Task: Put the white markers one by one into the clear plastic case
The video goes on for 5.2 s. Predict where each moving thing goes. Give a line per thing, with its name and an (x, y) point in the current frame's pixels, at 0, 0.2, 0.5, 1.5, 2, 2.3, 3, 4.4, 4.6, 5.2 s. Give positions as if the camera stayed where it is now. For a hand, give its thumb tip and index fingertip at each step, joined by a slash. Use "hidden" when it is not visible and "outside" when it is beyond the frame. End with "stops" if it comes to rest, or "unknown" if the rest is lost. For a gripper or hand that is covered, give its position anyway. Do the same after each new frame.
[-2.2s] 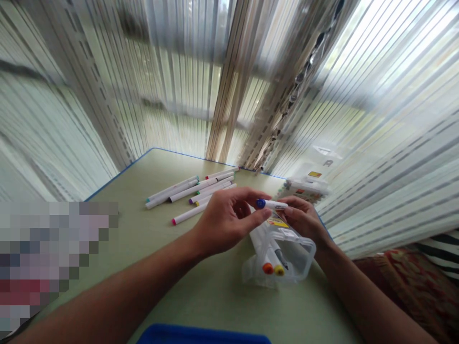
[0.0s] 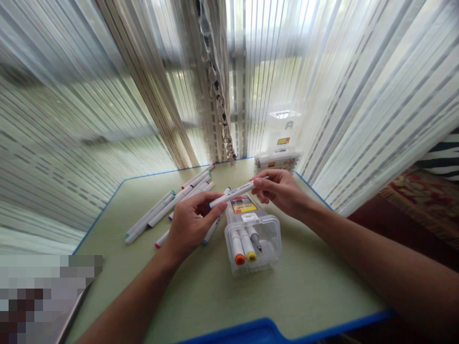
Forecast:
white marker with dark blue end and grey tip: (236, 192) (237, 190) (238, 189) (240, 187) (242, 186) (241, 185) (240, 184) (237, 182) (236, 181) (233, 178)
left hand: (226, 205)/(224, 199) (226, 204)/(223, 197) (225, 203)/(222, 196) (224, 204)/(225, 194) (220, 200)/(224, 196) (218, 199)/(223, 195) (223, 201)/(223, 196) (217, 197)/(213, 191) (214, 195)/(211, 189) (210, 196)/(209, 189)
right hand: (253, 182)/(252, 186) (252, 188)/(248, 182) (250, 192)/(247, 183) (253, 176)/(258, 185) (255, 174)/(260, 183) (256, 174)/(259, 183) (254, 179)/(251, 177) (255, 180)/(255, 172) (256, 177)/(257, 172) (265, 166)/(264, 164)

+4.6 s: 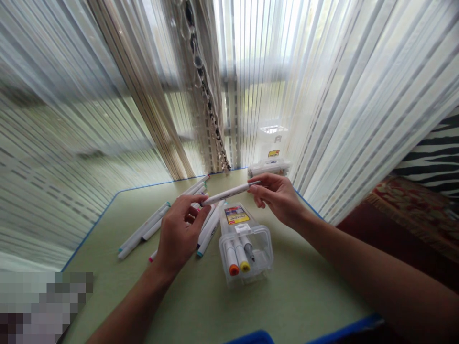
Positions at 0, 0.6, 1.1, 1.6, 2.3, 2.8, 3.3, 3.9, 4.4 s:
white marker with dark blue end and grey tip: (230, 193) (230, 190) (248, 204) (266, 234) (350, 288) (296, 291) (263, 256) (252, 240) (251, 238)
left hand: (209, 207)/(206, 201) (205, 208)/(204, 201) (215, 217)/(215, 209) (223, 238)/(224, 241) (209, 223)/(214, 215) (215, 224)/(223, 220) stops
right hand: (249, 189)/(249, 184) (256, 180)/(254, 177) (281, 218)/(283, 205) (307, 261)/(308, 247) (411, 326)/(452, 342) (322, 332)/(320, 339) (275, 290)/(274, 281) (267, 279)/(268, 267) (269, 290)/(267, 265)

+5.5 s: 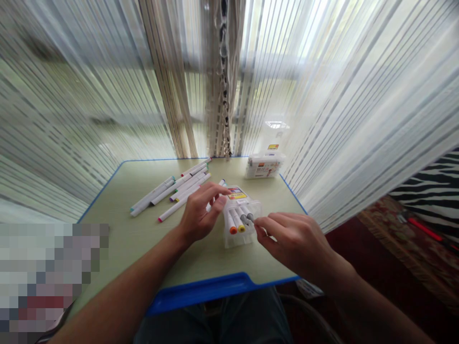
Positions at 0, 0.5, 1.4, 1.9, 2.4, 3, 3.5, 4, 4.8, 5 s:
white marker with turquoise ends: hidden hidden (212, 202) (212, 202) (212, 202) (212, 196) (212, 187) (210, 168) (222, 126) (224, 136)
left hand: (224, 198)/(230, 198) (223, 197)/(230, 198) (205, 185)/(206, 186) (205, 188)/(206, 188) (205, 189)/(206, 189) (213, 204)/(206, 206) (210, 192)/(204, 196) (208, 179)/(203, 179) (203, 125)/(207, 132) (208, 129)/(211, 138)
right hand: (259, 225)/(259, 232) (267, 228)/(263, 229) (242, 179)/(239, 183) (240, 179)/(239, 183) (240, 180)/(239, 186) (239, 181)/(238, 186) (239, 181)/(237, 186) (241, 173)/(240, 179) (239, 121)/(238, 129) (241, 132)/(239, 133)

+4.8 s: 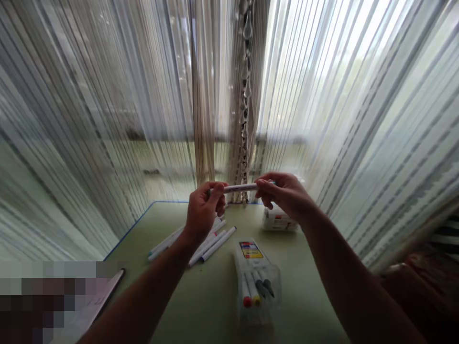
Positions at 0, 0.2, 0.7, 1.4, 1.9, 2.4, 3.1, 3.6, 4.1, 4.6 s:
left hand: (227, 186)/(229, 188) (230, 187)/(231, 193) (224, 184)/(224, 189) (226, 192)/(226, 188) (225, 193)/(228, 191) (227, 190)/(228, 191) (226, 189)/(231, 186) (223, 186)/(227, 183) (213, 181)/(226, 178) (216, 181)/(226, 179)
right hand: (256, 184)/(255, 187) (258, 191)/(256, 190) (251, 186)/(253, 189) (263, 191)/(257, 188) (262, 191)/(260, 190) (262, 191)/(260, 190) (262, 186)/(262, 187) (265, 186)/(261, 182) (274, 183)/(264, 180) (276, 182)/(265, 181)

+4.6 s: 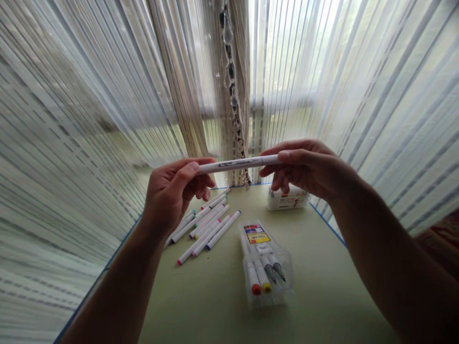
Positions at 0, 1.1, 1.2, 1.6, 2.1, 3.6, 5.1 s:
white marker with turquoise ends: (237, 163) (251, 218) (250, 217) (254, 222) (254, 224) (254, 226) (251, 215)
left hand: (202, 165)/(215, 162) (227, 220)/(233, 215) (223, 218)/(231, 213) (236, 225)/(236, 223) (232, 224)/(237, 224) (237, 227)/(237, 225) (219, 218)/(231, 212)
right hand: (277, 157)/(263, 158) (279, 211)/(271, 211) (279, 210)/(270, 211) (271, 223)/(268, 216) (273, 219)/(271, 221) (270, 223)/(270, 222) (285, 210)/(270, 206)

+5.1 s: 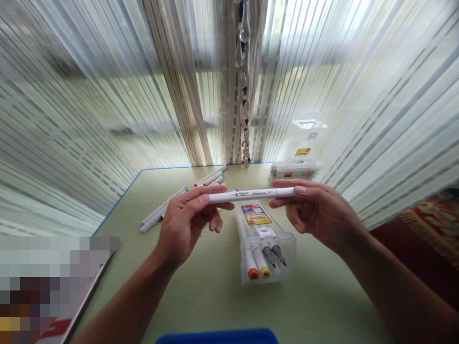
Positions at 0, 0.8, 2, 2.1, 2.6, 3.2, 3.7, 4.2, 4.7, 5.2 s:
white marker with turquoise ends: (251, 194) (253, 202) (253, 195) (253, 195) (254, 196) (252, 205) (254, 206) (253, 198) stops
left hand: (213, 196)/(227, 190) (239, 208)/(235, 203) (218, 195)/(229, 191) (217, 195)/(229, 191) (222, 197)/(229, 194) (240, 211)/(231, 207) (241, 213)/(234, 208) (230, 204)/(232, 197) (222, 198)/(230, 193) (219, 196)/(230, 193)
right hand: (292, 190)/(273, 185) (271, 209)/(271, 202) (293, 189)/(277, 185) (293, 189)/(277, 185) (288, 190)/(276, 188) (273, 208)/(272, 200) (274, 207)/(274, 201) (282, 195)/(274, 191) (291, 189)/(276, 187) (293, 189)/(277, 186)

